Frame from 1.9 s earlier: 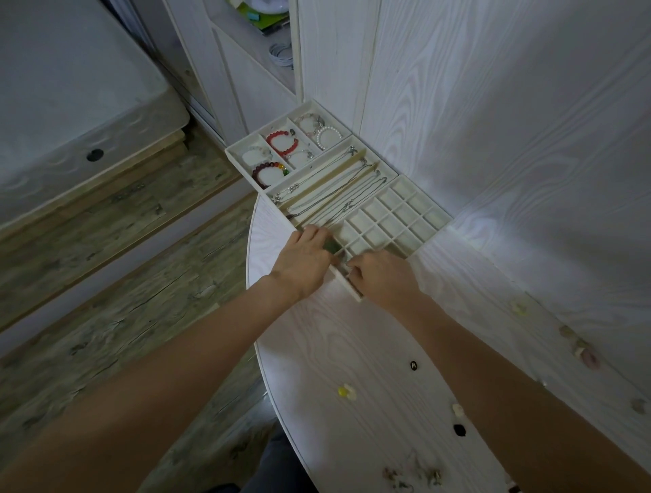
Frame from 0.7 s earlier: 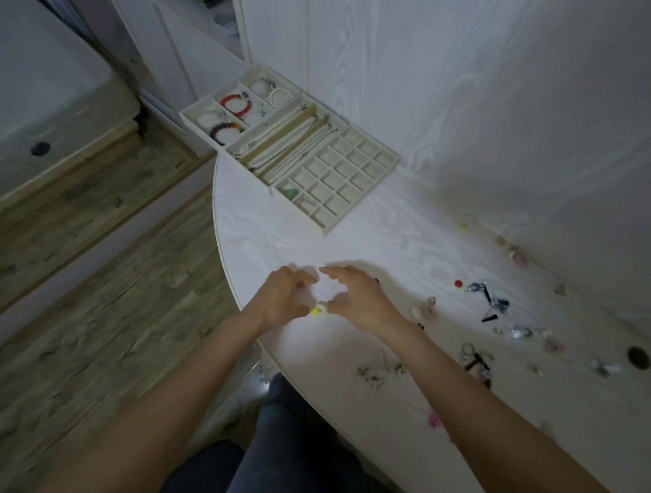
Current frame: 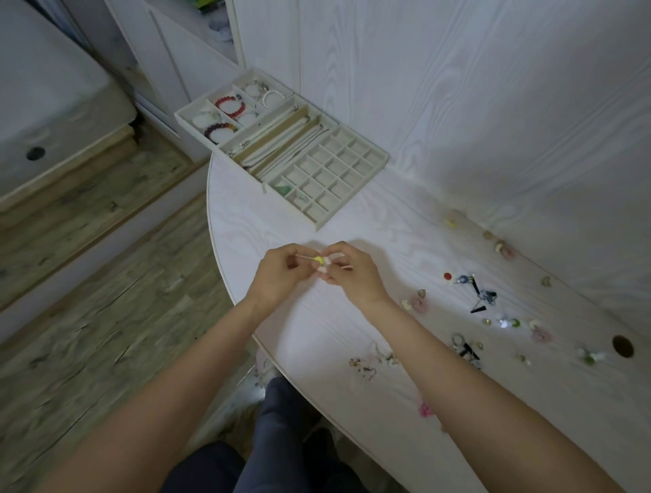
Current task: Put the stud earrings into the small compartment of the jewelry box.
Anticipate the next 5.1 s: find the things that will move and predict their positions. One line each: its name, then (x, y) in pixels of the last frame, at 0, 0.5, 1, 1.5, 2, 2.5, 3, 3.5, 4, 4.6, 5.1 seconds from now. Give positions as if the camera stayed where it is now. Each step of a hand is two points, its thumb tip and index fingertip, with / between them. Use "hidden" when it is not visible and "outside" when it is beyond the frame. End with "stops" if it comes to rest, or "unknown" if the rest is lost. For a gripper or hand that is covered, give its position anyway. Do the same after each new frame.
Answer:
yellow flower stud earring: (322, 262) (326, 201) (311, 205) (308, 212) (310, 213) (304, 210) (305, 211) stops
yellow flower stud earring: (450, 223) (450, 223) (450, 223) (450, 223) (450, 223) (450, 223) (450, 223) (450, 223) (450, 223) (447, 207) (356, 197)
left hand: (316, 264)/(319, 258) (295, 216)/(313, 189) (265, 218)/(298, 187) (264, 216)/(299, 187) (266, 216)/(299, 186) (267, 215)/(299, 187) (267, 215)/(299, 188) (327, 201)/(346, 189) (431, 232)/(448, 205) (433, 213)/(441, 209) (292, 216)/(315, 203)
right hand: (321, 265)/(319, 258) (323, 202)/(321, 200) (315, 207)/(311, 207) (318, 211)/(309, 211) (319, 213)/(306, 214) (319, 207)/(312, 216) (316, 210)/(307, 216) (391, 209)/(383, 202) (452, 233)/(453, 211) (446, 204)/(442, 199) (354, 200)/(354, 193)

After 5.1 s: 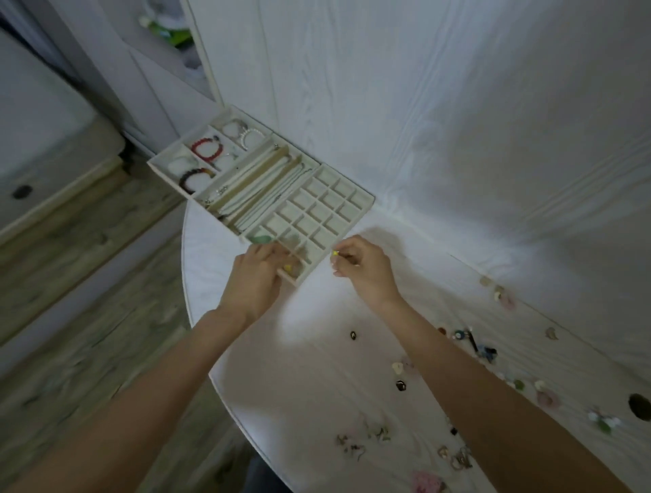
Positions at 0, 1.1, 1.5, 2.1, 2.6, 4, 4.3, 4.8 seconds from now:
yellow flower stud earring: (336, 254) (293, 266) (291, 267) (292, 268) stops
left hand: (268, 276)/(293, 260) (282, 259)/(286, 254) (281, 265)/(289, 254) (287, 257)/(281, 253) (286, 256)/(282, 255) (262, 265)/(286, 251) (277, 266)/(297, 258) (393, 309)/(417, 296)
right hand: (333, 258)/(333, 251) (298, 265)/(291, 266) (301, 264)/(294, 266) (293, 264)/(294, 263) (304, 261)/(298, 265) (312, 264)/(299, 267) (322, 257)/(312, 253) (449, 331)/(435, 305)

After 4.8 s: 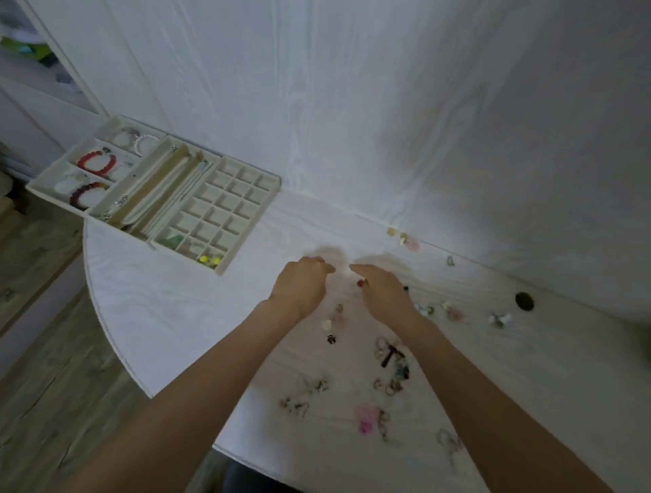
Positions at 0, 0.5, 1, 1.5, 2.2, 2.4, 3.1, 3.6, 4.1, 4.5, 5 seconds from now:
white flower stud earring with red center: (360, 284) hidden hidden hidden (309, 247) (273, 239) (211, 236) (227, 243) (223, 244) stops
flower stud earring with blue center: (373, 284) (373, 284) (373, 284) (370, 292) hidden hidden (250, 227) hidden hidden hidden (233, 241)
black ribbon earring with blue-white charm: (398, 292) (398, 292) (405, 298) (419, 301) (370, 289) (340, 273) hidden hidden hidden hidden hidden
left hand: (312, 272)/(333, 257) (356, 290)/(370, 282) (342, 298)/(359, 278) (364, 292)/(362, 295) (321, 250)/(330, 250) (287, 245)/(281, 237) (203, 235)/(205, 226) (213, 235)/(218, 235) (203, 249)/(220, 236) stops
right hand: (366, 280)/(352, 262) (414, 303)/(395, 286) (411, 301)/(412, 293) (410, 280)/(412, 287) (326, 247)/(323, 262) (293, 238)/(302, 243) (227, 233)/(233, 232) (231, 236)/(235, 236) (236, 232)/(234, 236) (239, 235)/(233, 243) (241, 232)/(234, 232)

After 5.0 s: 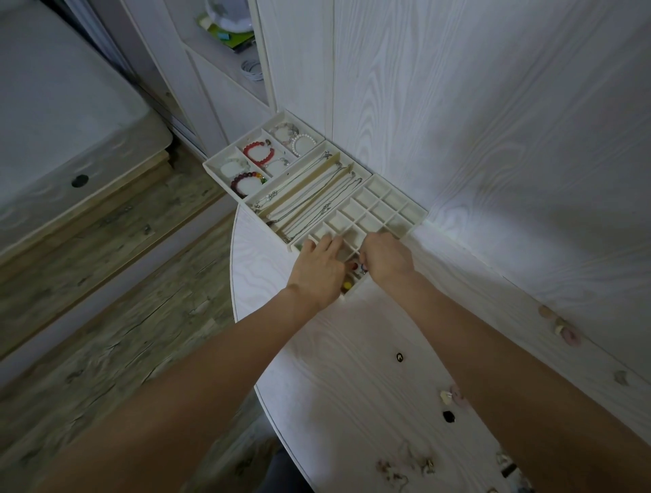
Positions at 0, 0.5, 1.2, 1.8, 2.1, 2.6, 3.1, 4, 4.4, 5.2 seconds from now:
black ribbon earring with blue-white charm: hidden hidden hidden hidden hidden hidden (385, 269) (369, 246) stops
left hand: (341, 267)/(351, 260) (338, 267)/(346, 259) (340, 267)/(349, 259) (339, 266)/(336, 260) (340, 265)/(338, 262) (338, 266)/(338, 262) (345, 239)/(361, 236) (356, 242)/(355, 238) (355, 238)/(365, 236) (359, 235)/(361, 245)
right hand: (375, 261)/(367, 259) (372, 259)/(367, 262) (375, 258)/(366, 259) (357, 265)/(357, 264) (363, 262)/(363, 263) (368, 260)/(364, 262) (370, 235)/(366, 242) (373, 234)/(360, 245) (367, 250)/(353, 243) (367, 245)/(362, 237)

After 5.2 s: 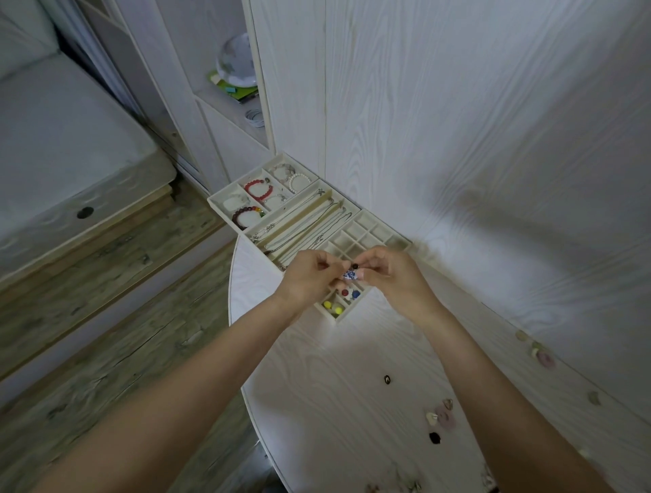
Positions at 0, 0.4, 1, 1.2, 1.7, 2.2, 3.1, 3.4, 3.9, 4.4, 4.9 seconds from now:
black ribbon earring with blue-white charm: (351, 273) (348, 275) (339, 259) (335, 268) (334, 276) stops
left hand: (347, 262)/(349, 271) (348, 277)/(349, 280) (317, 257)/(324, 260) (318, 265)/(321, 264) (323, 270)/(323, 271) (325, 275)/(329, 268) (318, 277)/(326, 272) (317, 282)/(324, 271) (314, 281)/(325, 271) (326, 284)/(332, 275) (317, 283)/(326, 275)
right hand: (354, 271)/(350, 264) (360, 268)/(349, 269) (357, 253)/(347, 255) (352, 263)/(345, 267) (344, 269)/(337, 274) (346, 269)/(340, 276) (341, 268)/(338, 274) (340, 270)/(337, 278) (340, 279)/(333, 272) (345, 280)/(342, 273) (337, 279)/(338, 278)

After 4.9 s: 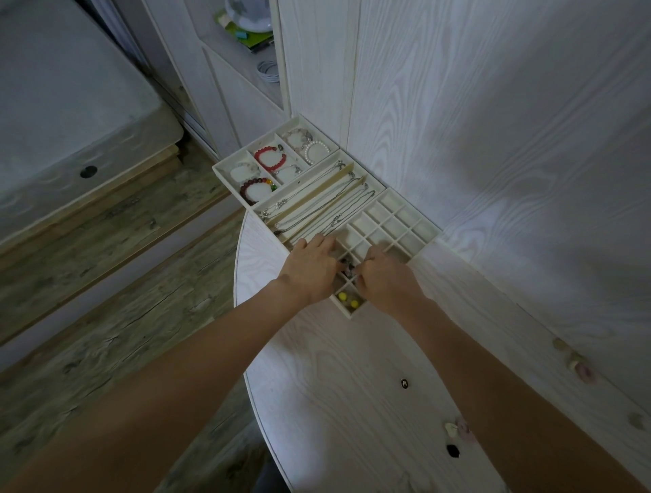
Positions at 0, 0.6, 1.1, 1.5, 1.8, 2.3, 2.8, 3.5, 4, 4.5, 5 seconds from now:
black and gold stud earring: (404, 383) (404, 383) (404, 383) hidden hidden hidden (409, 353) (378, 276) hidden hidden hidden
black and gold stud earring: (453, 450) (453, 450) (453, 450) (453, 450) (454, 451) (452, 427) (448, 388) hidden hidden hidden hidden
left hand: (333, 272)/(342, 262) (344, 273)/(347, 262) (384, 330)/(404, 316) (405, 396)/(427, 367) (400, 398)/(407, 381) (402, 386)/(408, 388) (407, 352)/(404, 338) (336, 274)/(347, 264) (316, 277)/(323, 244) (320, 276)/(331, 246) (317, 274)/(329, 249)
right hand: (356, 269)/(356, 266) (365, 274)/(362, 266) (450, 361)/(437, 332) (458, 450)/(455, 433) (452, 455)/(452, 418) (459, 429)/(449, 404) (438, 363)/(428, 358) (382, 272)/(380, 273) (384, 269)/(381, 274) (382, 262)/(379, 266) (379, 266)/(376, 273)

